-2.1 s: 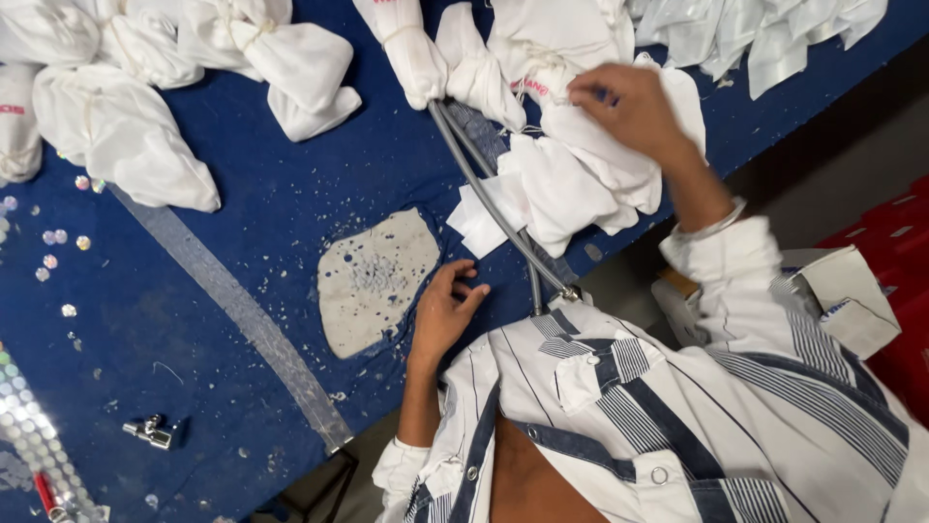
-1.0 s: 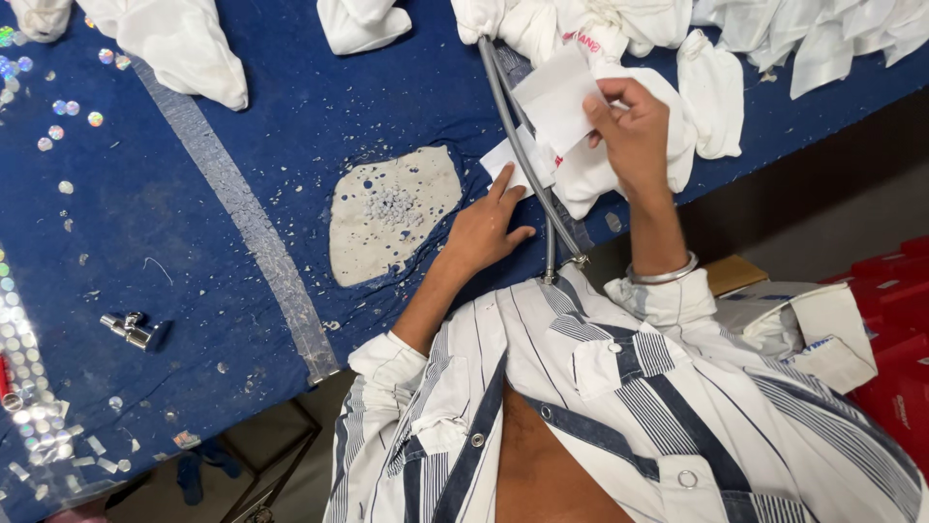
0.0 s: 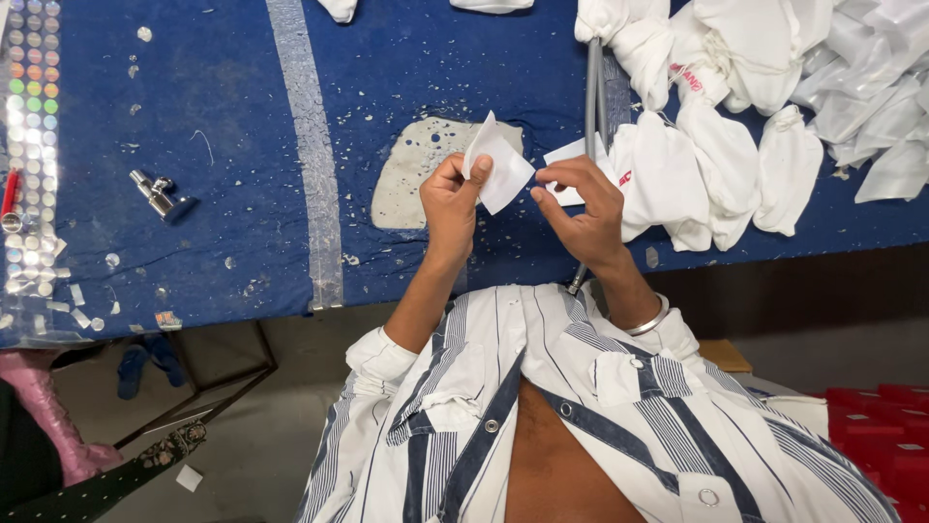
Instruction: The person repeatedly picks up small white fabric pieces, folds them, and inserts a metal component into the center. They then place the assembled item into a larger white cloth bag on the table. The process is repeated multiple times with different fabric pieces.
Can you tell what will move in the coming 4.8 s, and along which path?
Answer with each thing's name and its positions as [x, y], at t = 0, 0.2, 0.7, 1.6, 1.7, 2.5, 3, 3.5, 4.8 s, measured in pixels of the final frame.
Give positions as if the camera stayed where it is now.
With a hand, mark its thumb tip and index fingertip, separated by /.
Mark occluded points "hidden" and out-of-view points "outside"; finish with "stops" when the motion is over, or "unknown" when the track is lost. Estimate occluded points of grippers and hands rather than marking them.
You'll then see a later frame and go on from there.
small white fabric sleeve: [496, 164] [503, 174] [497, 178] [472, 189] [473, 190] [488, 170] [429, 193] [400, 199] [240, 263]
chrome angle valve: [163, 195] [163, 195] [163, 195] [163, 195] [163, 195] [163, 195] [163, 195] [163, 195] [257, 238]
left hand: [483, 161]/[486, 173] [494, 171]/[494, 179] [485, 167]/[491, 169] [453, 157]/[459, 159] [454, 158]/[459, 160] [453, 168]/[450, 143] [410, 161]/[397, 141] [388, 183]/[369, 154] [170, 257]/[203, 247]
right hand: [536, 188]/[543, 172] [534, 179]/[544, 149] [519, 192]/[523, 168] [498, 221]/[495, 217] [493, 221]/[489, 212] [504, 202]/[498, 185] [457, 244]/[443, 213] [444, 274]/[407, 218] [279, 229]/[271, 206]

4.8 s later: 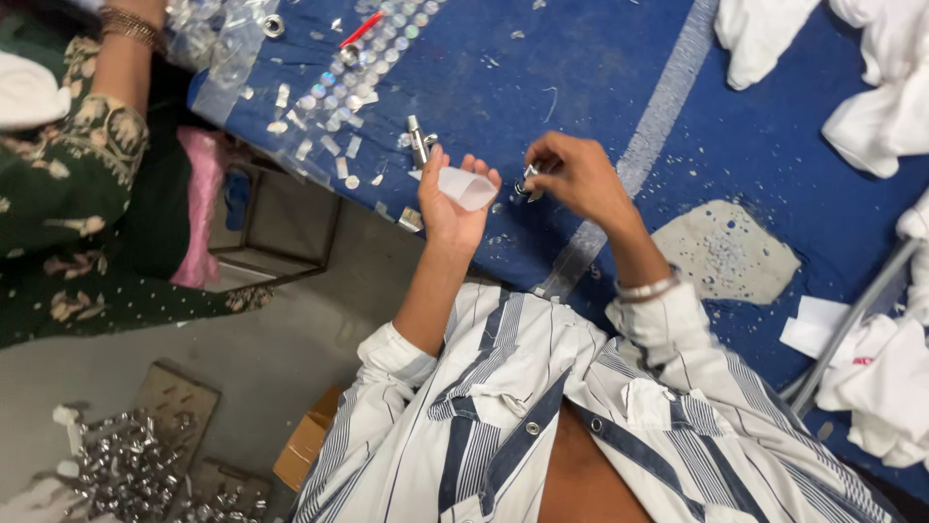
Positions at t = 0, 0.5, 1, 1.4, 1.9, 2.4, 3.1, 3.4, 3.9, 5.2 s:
small white fabric sleeve: [464, 187] [503, 168] [503, 158] [511, 168] [542, 181] [605, 225] [846, 320] outside hidden hidden
small white fabric sleeve: [819, 318] [819, 318] [819, 318] [819, 318] [819, 318] [819, 318] [819, 318] [819, 318] [819, 318] [786, 282]
chrome angle valve: [528, 182] [594, 167] [585, 157] [574, 162] [600, 179] [688, 200] hidden hidden hidden hidden
left hand: [434, 151]/[446, 157] [494, 129]/[502, 138] [495, 125]/[487, 130] [486, 127]/[502, 136] [525, 155]/[550, 165] [603, 181]/[627, 204] [755, 318]/[746, 332] [743, 340]/[741, 331] [759, 338]/[757, 327] [770, 273]/[767, 264]
right hand: [529, 182]/[535, 160] [554, 194]/[579, 177] [571, 190]/[595, 175] [532, 200]/[558, 189] [548, 206]/[575, 176] [604, 236]/[628, 197] [895, 329]/[890, 323] outside outside [830, 293]/[833, 284]

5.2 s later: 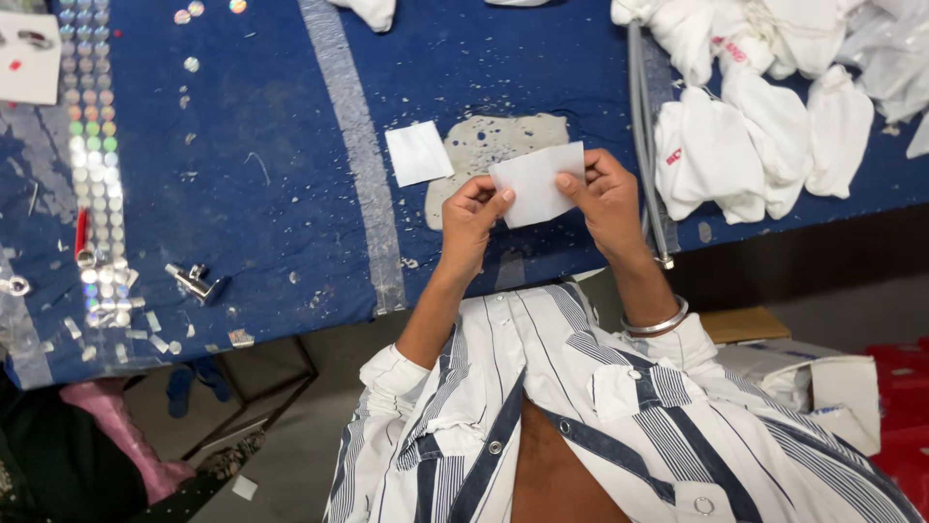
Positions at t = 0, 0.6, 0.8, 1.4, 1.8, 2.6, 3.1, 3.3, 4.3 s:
small white fabric sleeve: [539, 185] [486, 195] [485, 198] [491, 202] [484, 200] [394, 253] [279, 313] [283, 307] [292, 227]
chrome angle valve: hidden hidden hidden [218, 192] [218, 192] [218, 192] [218, 192] [193, 171] [315, 222]
left hand: [510, 193]/[509, 182] [501, 210]/[472, 175] [513, 223]/[474, 176] [471, 226]/[474, 212] [459, 218]/[453, 207] [370, 243]/[344, 213] [225, 311]/[228, 289] [221, 307]/[232, 282] [226, 236]/[241, 206]
right hand: [560, 179]/[564, 166] [506, 206]/[499, 200] [506, 211]/[508, 203] [490, 218]/[500, 191] [500, 216]/[501, 202] [416, 332]/[382, 269] [247, 235]/[239, 217] [196, 180]/[173, 149] [306, 240]/[312, 215]

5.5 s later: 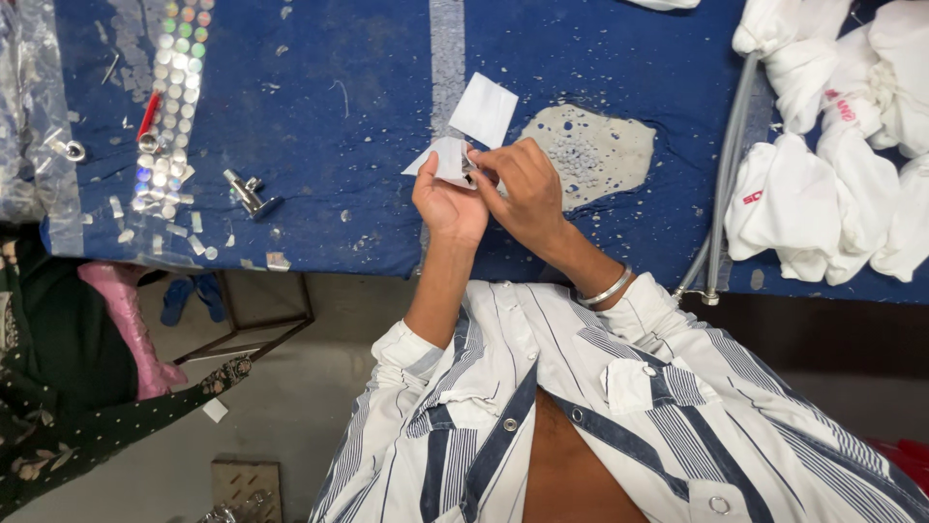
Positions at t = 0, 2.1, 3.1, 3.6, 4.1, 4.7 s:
small white fabric sleeve: [483, 110] [483, 110] [484, 108] [529, 160] [540, 154] [502, 182]
left hand: [430, 156]/[454, 143] [699, 241]/[706, 235] [538, 249]/[536, 228] [538, 169]/[531, 153] [536, 159]/[531, 158] [507, 184]/[493, 179]

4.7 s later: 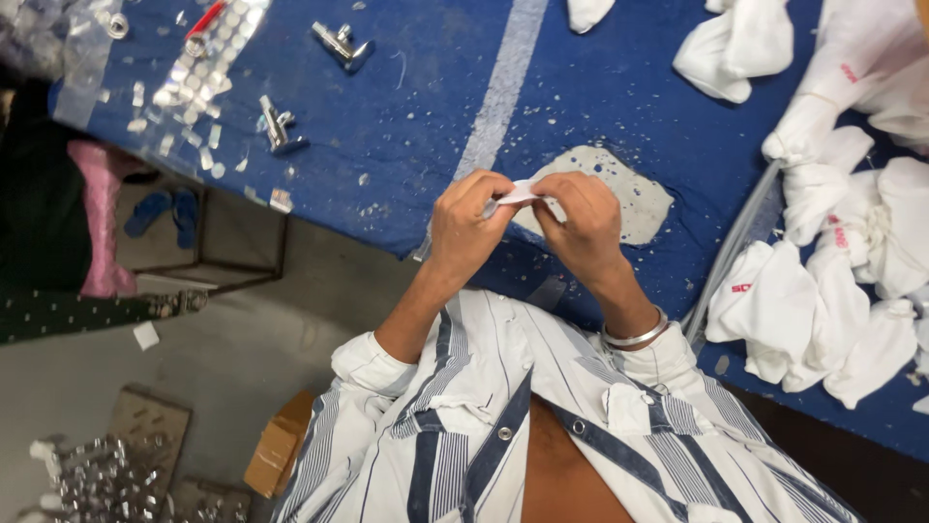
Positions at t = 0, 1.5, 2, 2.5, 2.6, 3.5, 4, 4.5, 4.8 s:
small white fabric sleeve: [518, 195] [378, 210] [265, 212] [236, 168] [243, 151] [365, 143] [414, 149] [594, 194] [751, 281]
chrome angle valve: [343, 46] [343, 46] [293, 47] [310, 51] [328, 72] [373, 165] [429, 158] hidden hidden
left hand: [521, 198]/[510, 190] [367, 183]/[374, 161] [240, 190]/[270, 184] [215, 151]/[248, 147] [215, 134]/[254, 133] [322, 125]/[357, 114] [402, 137]/[427, 133] [550, 194]/[576, 217] [593, 249]/[600, 264]
right hand: [534, 198]/[538, 188] [392, 307]/[377, 217] [323, 69]/[313, 30] [348, 68]/[341, 45] [372, 83]/[377, 60] [402, 187]/[409, 165] [424, 181]/[443, 137] [585, 196]/[595, 198] [760, 269]/[759, 270]

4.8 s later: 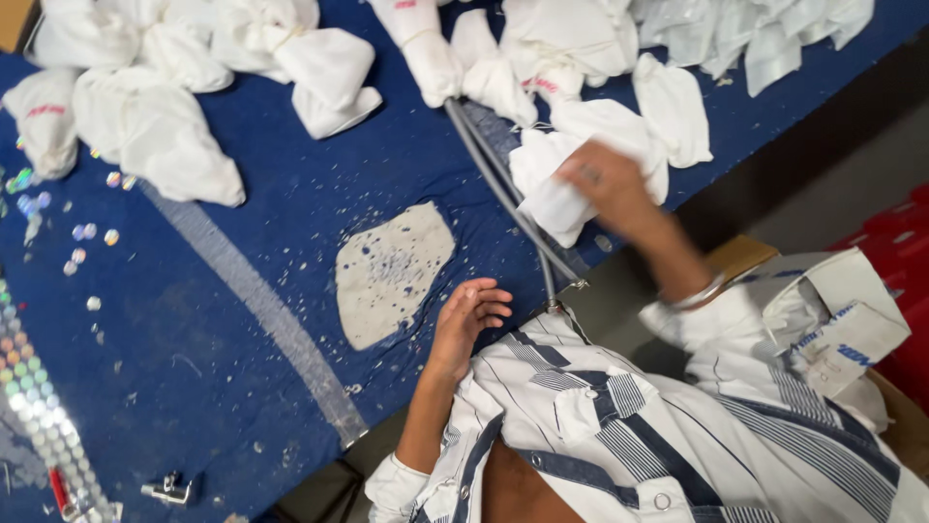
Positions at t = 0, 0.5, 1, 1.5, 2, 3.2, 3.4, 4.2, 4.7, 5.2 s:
grey flexible hose: [502, 198] [502, 198] [502, 198] [502, 198] [502, 198] [460, 183] [459, 184] [456, 182] [458, 186] [462, 187]
left hand: [472, 287]/[492, 283] [498, 264]/[504, 256] [498, 273]/[499, 262] [461, 298]/[456, 284] [423, 320]/[423, 312] [406, 307]/[411, 300] stops

